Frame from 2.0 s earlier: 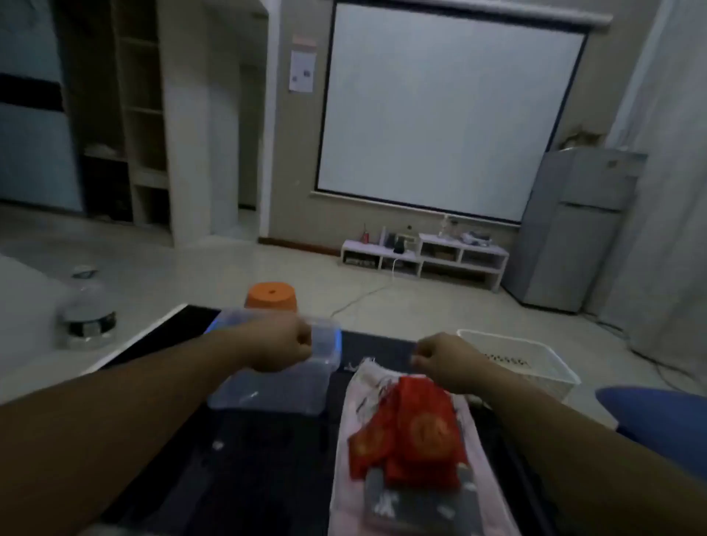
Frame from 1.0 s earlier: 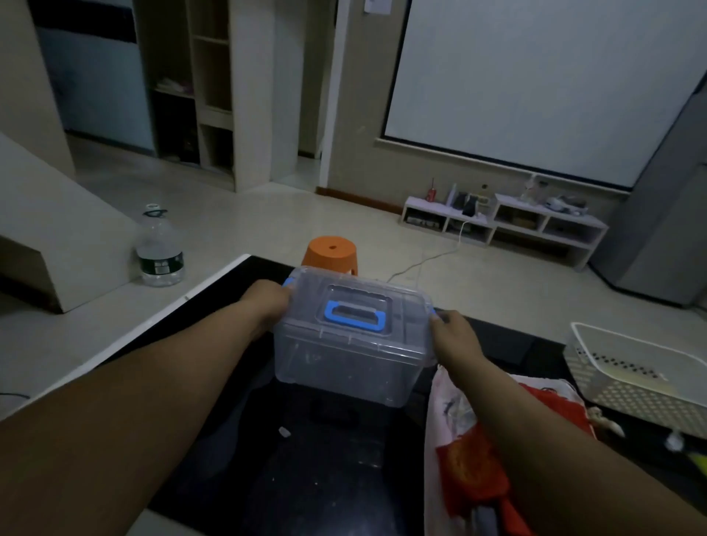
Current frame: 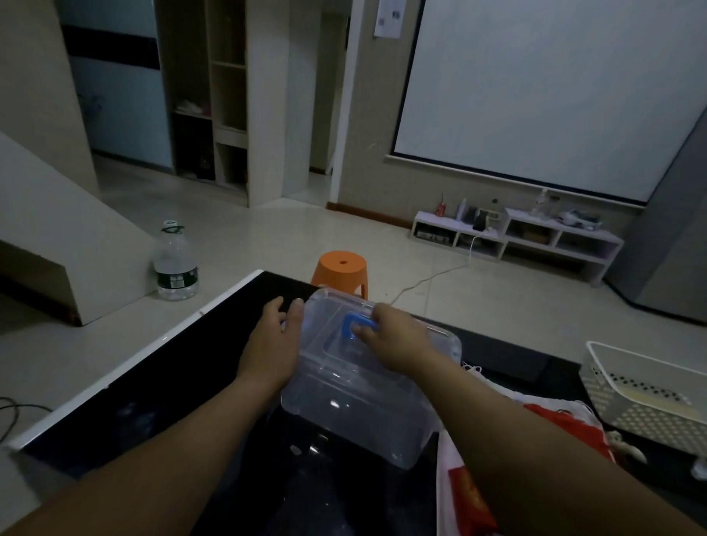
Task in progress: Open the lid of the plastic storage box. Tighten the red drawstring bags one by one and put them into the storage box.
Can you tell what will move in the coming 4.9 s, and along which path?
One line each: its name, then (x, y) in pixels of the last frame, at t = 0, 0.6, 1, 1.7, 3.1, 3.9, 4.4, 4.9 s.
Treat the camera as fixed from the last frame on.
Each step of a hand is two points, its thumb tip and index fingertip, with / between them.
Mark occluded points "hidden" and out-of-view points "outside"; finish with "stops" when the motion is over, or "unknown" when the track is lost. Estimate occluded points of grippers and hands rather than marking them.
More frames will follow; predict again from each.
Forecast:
clear plastic lid with blue handle: (370, 337) (367, 255) (344, 263) (260, 277) (223, 344) stops
clear plastic storage box with blue latches: (358, 407) (358, 407) (358, 407) (365, 376) (382, 371) (401, 390) (390, 383) (433, 413)
red drawstring bag with gold emblem: (572, 438) (572, 438) (572, 438) (572, 438) (572, 438) (572, 438) (572, 438) outside
left hand: (298, 300)/(281, 293) (343, 257)/(349, 249) (309, 288)/(320, 265) (221, 317)/(202, 296) (426, 397)/(443, 362) (481, 419)/(472, 410) (487, 428)/(467, 422) (377, 443)/(402, 451)
right hand: (353, 323)/(367, 328) (387, 230)/(383, 235) (410, 241)/(388, 265) (378, 391)/(395, 401) (541, 410)/(532, 387) (606, 479)/(618, 499) (602, 474)/(610, 498) (601, 470)/(596, 471)

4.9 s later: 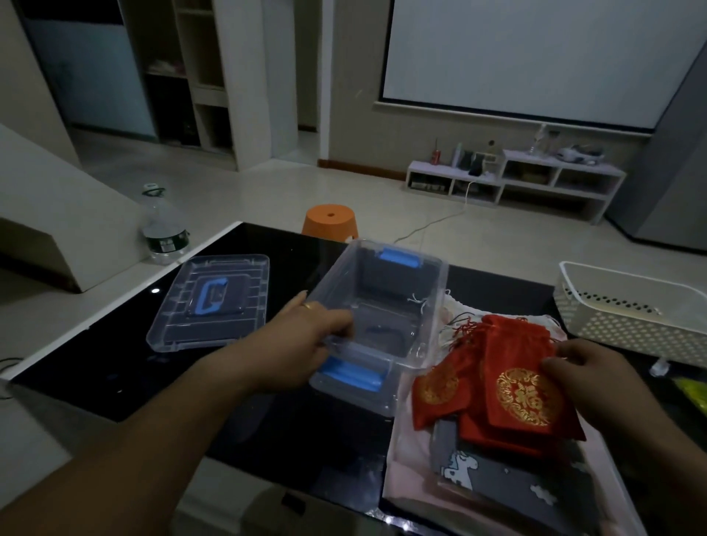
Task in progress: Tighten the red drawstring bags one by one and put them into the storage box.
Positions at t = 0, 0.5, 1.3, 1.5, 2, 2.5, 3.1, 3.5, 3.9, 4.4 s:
red drawstring bag with gold emblem: (526, 380) (534, 376) (547, 382) (538, 382) (546, 393) (548, 389) (525, 395) (532, 397) (526, 405) (524, 410)
left hand: (325, 347)/(344, 350) (495, 359)/(502, 352) (525, 314)/(540, 322) (494, 318)/(515, 322) (550, 295)/(565, 300) (551, 304)/(559, 321) (553, 306)/(554, 303) (536, 337)/(532, 338) (562, 276)/(548, 311) (578, 311)/(573, 313)
right hand: (541, 360)/(536, 361) (539, 341)/(532, 339) (587, 322)/(557, 324) (607, 338)/(570, 335) (593, 300)/(571, 311) (589, 296)/(579, 287) (554, 334)/(538, 334) (554, 329)/(544, 328) (540, 339)/(527, 342) (540, 355)/(531, 360)

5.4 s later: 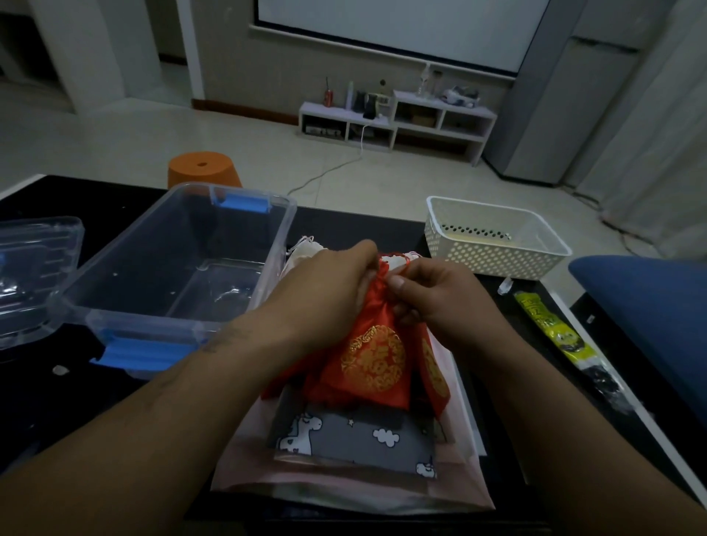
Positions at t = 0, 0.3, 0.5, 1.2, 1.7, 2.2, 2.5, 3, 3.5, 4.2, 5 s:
red drawstring bag with gold emblem: (372, 350) (365, 349) (365, 349) (380, 356) (401, 354) (409, 349) (406, 320) (401, 317) (318, 242) (217, 325) (217, 325)
left hand: (375, 267)/(371, 275) (383, 282)/(385, 300) (383, 287)/(382, 298) (392, 293)/(397, 288) (383, 290)/(381, 289) (387, 291)/(376, 297) (377, 270)/(366, 282) (388, 287)/(379, 304) (287, 180)/(293, 197) (249, 195)/(251, 194) (348, 292)/(339, 261)
right hand: (394, 280)/(389, 292) (394, 286)/(386, 283) (391, 286)/(386, 280) (399, 287)/(396, 282) (390, 286)/(383, 278) (395, 283)/(393, 277) (420, 267)/(418, 270) (415, 262)/(414, 261) (338, 218)/(326, 242) (337, 227)/(331, 233) (409, 313)/(410, 299)

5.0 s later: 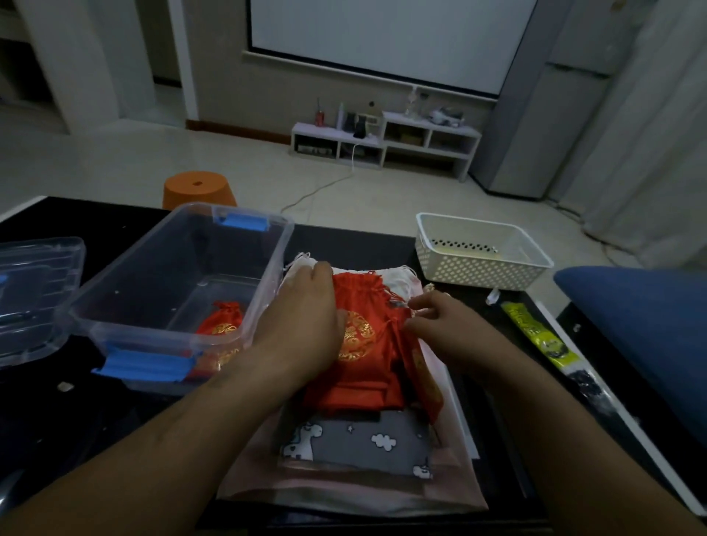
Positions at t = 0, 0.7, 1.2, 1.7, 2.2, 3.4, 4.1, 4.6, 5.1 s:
red drawstring bag with gold emblem: (420, 367) (417, 344) (397, 313) (374, 338) (370, 340) (372, 367) (365, 365) (371, 352) (380, 343)
left hand: (345, 304)/(336, 275) (399, 297)/(387, 314) (345, 267)/(348, 271) (352, 277)/(364, 296) (346, 276)/(361, 286) (384, 286)/(396, 291) (367, 275)/(363, 290) (338, 266)/(348, 285) (347, 274)/(350, 295)
right hand: (402, 323)/(402, 311) (425, 311)/(422, 319) (407, 280)/(394, 280) (400, 271)/(377, 282) (403, 279)/(382, 286) (377, 266)/(369, 263) (370, 313)/(357, 303) (382, 296)/(366, 298) (401, 292)/(382, 294)

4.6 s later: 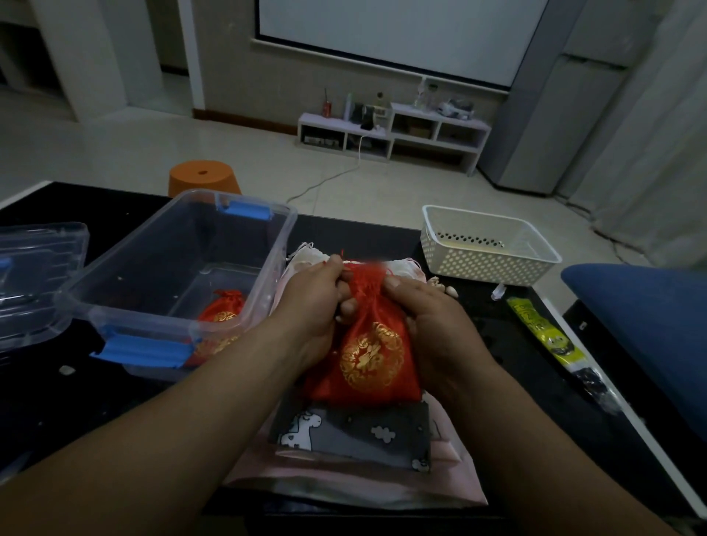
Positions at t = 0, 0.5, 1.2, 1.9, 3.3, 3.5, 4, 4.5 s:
red drawstring bag with gold emblem: (372, 343) (381, 334) (338, 373) (361, 366) (379, 374) (393, 374) (383, 367) (390, 356)
left hand: (341, 255)/(350, 274) (349, 264)/(352, 285) (391, 232)/(395, 250) (380, 293)/(385, 292) (380, 308)/(384, 308) (375, 311)/(372, 317) (370, 302)/(375, 309) (370, 303)/(374, 308)
right hand: (385, 287)/(368, 288) (404, 283)/(385, 285) (373, 302)/(368, 315) (388, 294)/(384, 311) (389, 302)/(385, 299) (386, 306)/(381, 302) (382, 301)/(375, 293) (377, 299)/(372, 299)

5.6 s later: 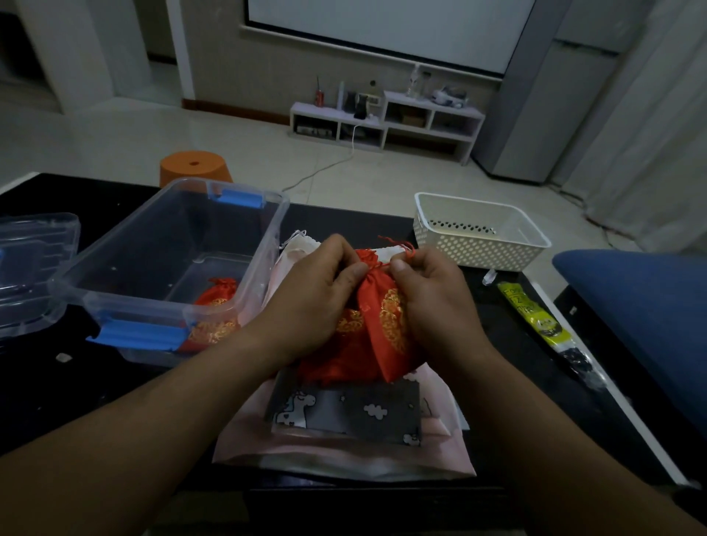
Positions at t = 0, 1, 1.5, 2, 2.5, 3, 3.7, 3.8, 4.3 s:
red drawstring bag with gold emblem: (388, 317) (367, 274) (219, 238) (189, 304) stops
red drawstring bag with gold emblem: (344, 337) (344, 337) (344, 337) (344, 337) (351, 316) (351, 284) (359, 311) (358, 310) (351, 307)
left hand: (363, 264)/(358, 275) (345, 231)/(350, 244) (136, 153)/(128, 142) (309, 219)/(310, 226) (336, 289)/(323, 285) (332, 246)/(334, 246) (342, 249)/(354, 258) (339, 246)/(352, 257) (311, 250)/(330, 258)
right hand: (397, 257)/(389, 265) (381, 233)/(372, 238) (199, 221)/(209, 237) (384, 268)/(393, 293) (390, 302)/(398, 304) (390, 267)/(370, 280) (385, 258)/(368, 261) (385, 255)/(370, 260) (399, 252)/(390, 248)

